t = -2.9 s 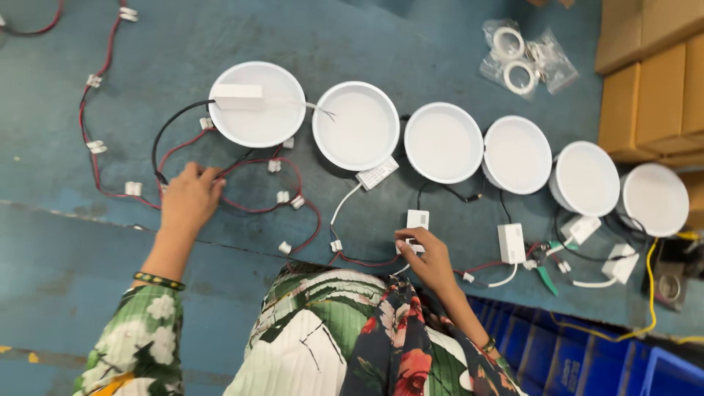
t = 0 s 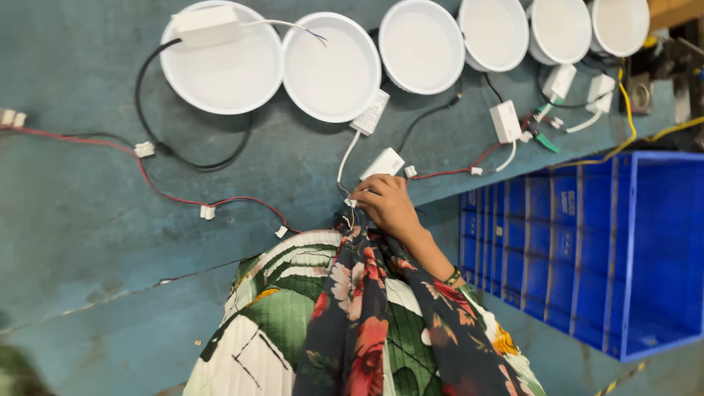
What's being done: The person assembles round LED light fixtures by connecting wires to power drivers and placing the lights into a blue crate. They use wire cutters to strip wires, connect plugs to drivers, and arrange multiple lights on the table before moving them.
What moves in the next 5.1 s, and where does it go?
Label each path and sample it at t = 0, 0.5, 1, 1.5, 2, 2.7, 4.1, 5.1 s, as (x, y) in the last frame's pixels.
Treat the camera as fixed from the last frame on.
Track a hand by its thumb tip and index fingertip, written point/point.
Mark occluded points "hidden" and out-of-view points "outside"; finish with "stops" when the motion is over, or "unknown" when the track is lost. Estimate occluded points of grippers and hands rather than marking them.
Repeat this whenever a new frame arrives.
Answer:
small white LED driver: (383, 166) (385, 165) (425, 146) (455, 123) (446, 123) stops
red and black wire with white connectors: (350, 205) (343, 200) (343, 200) (343, 200) (338, 194) (342, 194) (355, 192) (357, 193)
left hand: (151, 171)/(130, 114) (315, 208)/(318, 215) (331, 238)/(342, 235) (345, 271)/(348, 250) (405, 168)/(408, 171) (415, 154)/(411, 153) (441, 176)/(428, 162) (441, 172)/(412, 145)
right hand: (361, 204)/(355, 196) (365, 186)/(366, 181) (463, 125)/(456, 128) (451, 151)/(450, 148) (431, 154)/(432, 151) (426, 141)/(421, 144) (440, 155)/(439, 155) (444, 158)/(442, 156)

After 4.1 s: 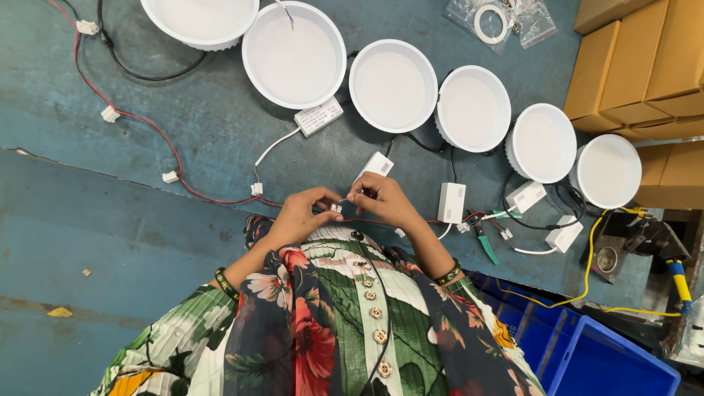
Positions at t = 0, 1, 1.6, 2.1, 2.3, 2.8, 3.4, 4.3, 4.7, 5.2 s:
red and black wire with white connectors: (257, 192) (259, 194) (259, 193) (260, 193) (262, 192) (263, 193) (266, 195) (268, 198) stops
left hand: (341, 219)/(337, 200) (342, 214)/(330, 175) (341, 216)/(332, 180) (342, 213)/(334, 179) (343, 213)/(337, 181) (345, 215)/(336, 197) (349, 216)/(341, 198) (343, 219)/(346, 210) stops
right hand: (352, 199)/(353, 199) (353, 203)/(355, 201) (352, 202)/(353, 202) (359, 199)/(356, 200) (360, 200)/(358, 202) (357, 207)/(359, 207) (359, 208)/(360, 208) stops

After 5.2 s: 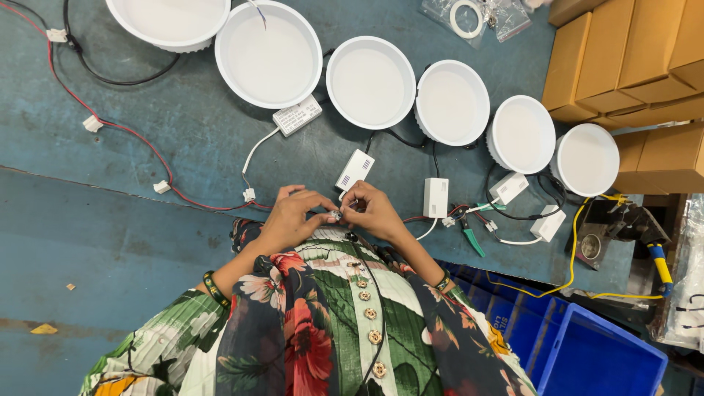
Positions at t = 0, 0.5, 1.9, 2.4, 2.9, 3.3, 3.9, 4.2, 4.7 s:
white labelled LED driver: (297, 116) (297, 116) (297, 116) (333, 146) (321, 142) (321, 142) (336, 138) (330, 130) (330, 130)
small white LED driver: (355, 171) (354, 171) (387, 177) (374, 176) stops
red and black wire with white connectors: (250, 198) (248, 197) (253, 207) (253, 207) (258, 216) (262, 215) (268, 162) (258, 189) (255, 188)
left hand: (331, 219)/(331, 210) (331, 219)/(328, 212) (256, 134)/(250, 119) (315, 166)/(316, 141) (286, 238)/(292, 228) (295, 234)/(296, 231) (323, 168)/(320, 165) (308, 177)/(307, 163) (237, 84)/(236, 90)
right hand: (344, 211)/(345, 210) (337, 216)/(340, 215) (373, 197)/(372, 186) (404, 249)/(418, 241) (381, 245)/(380, 242) (386, 203)/(380, 200) (408, 187)/(404, 183) (398, 216)/(389, 216) (387, 213)/(386, 216)

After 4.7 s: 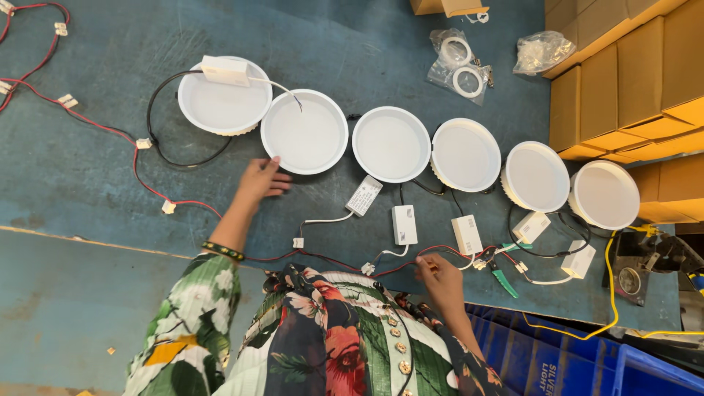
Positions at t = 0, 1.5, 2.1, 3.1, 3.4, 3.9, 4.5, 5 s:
round white LED light: (305, 132) (319, 86) stops
round white LED light: (391, 144) (391, 144) (388, 130) stops
white labelled LED driver: (225, 72) (225, 72) (225, 72) (225, 72) (228, 94) (289, 181) (297, 202) (299, 199)
left hand: (277, 156)/(275, 160) (316, 109)/(311, 110) (378, 168)/(381, 142) (181, 103)/(145, 90) (235, 150)/(241, 153) (293, 237)/(301, 232) (264, 254)/(271, 238) (198, 185)/(205, 176)
right hand: (417, 260)/(416, 262) (380, 279)/(380, 279) (365, 287)/(369, 295) (341, 278)/(343, 275) (347, 248)/(340, 249) (324, 172)/(323, 178) (286, 185)/(309, 173) (291, 154)/(295, 152)

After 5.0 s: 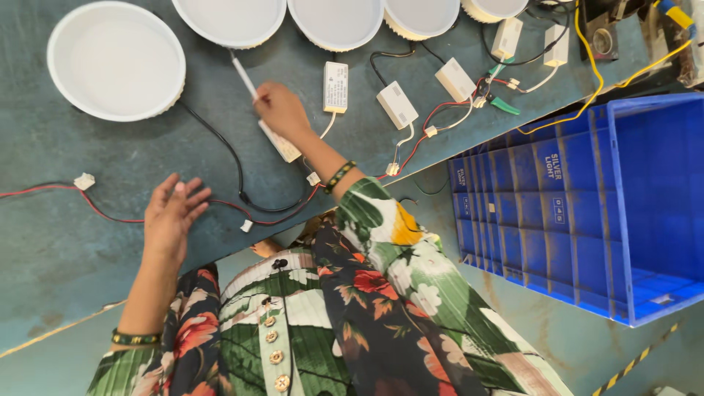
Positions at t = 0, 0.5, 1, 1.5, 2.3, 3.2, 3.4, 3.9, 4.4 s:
round white LED light: (117, 62) (110, 53) (112, 43) stops
white labelled LED driver: (280, 140) (294, 74) (262, 74) stops
small white LED driver: (455, 80) (455, 80) (455, 80) (455, 80) (455, 80) (455, 80) (455, 80) (428, 51) (424, 43)
left hand: (181, 184)/(177, 173) (169, 109)/(151, 90) (168, 173)/(164, 165) (177, 180)/(179, 170) (190, 193)/(193, 185) (193, 195)/(195, 188) (193, 194)/(195, 186) (193, 205)/(194, 198) (201, 209)/(200, 201)
right hand: (248, 94)/(250, 91) (275, 9)/(266, 2) (398, 119)/(394, 108) (432, 137)/(429, 126) (430, 127)/(426, 127) (486, 112)/(482, 109) (478, 114)/(474, 113) (425, 84)/(431, 78) (445, 86)/(460, 77)

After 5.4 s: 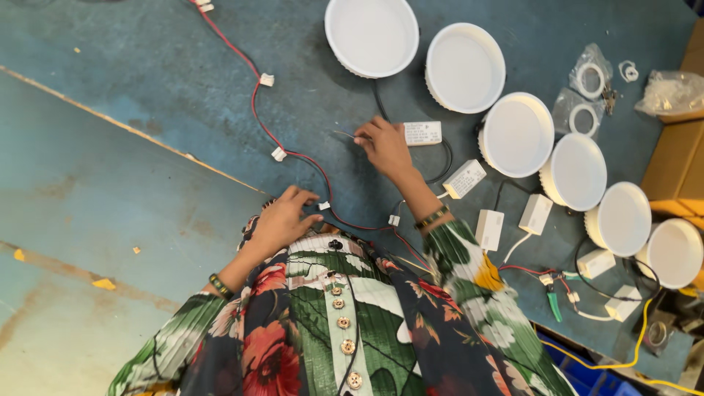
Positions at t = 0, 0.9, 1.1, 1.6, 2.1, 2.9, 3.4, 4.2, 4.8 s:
white labelled LED driver: (421, 133) (404, 154) (403, 155) (401, 156) (399, 156) (402, 153) stops
red and black wire with white connectors: (394, 223) (382, 215) (382, 214) (383, 217) (381, 219) (381, 217) (381, 220) stops
left hand: (319, 218)/(313, 201) (321, 201)/(326, 187) (298, 196)/(310, 184) (306, 216)/(316, 217) (332, 186)/(333, 182) (344, 179)/(347, 179) (345, 185)/(350, 182) (341, 184)/(345, 177) (344, 183)/(346, 178)
right hand: (356, 141)/(359, 135) (365, 170)/(363, 166) (364, 175)/(361, 169) (365, 176)/(361, 171) (359, 178)/(356, 175) (364, 176)/(364, 176) (358, 182)/(360, 180) stops

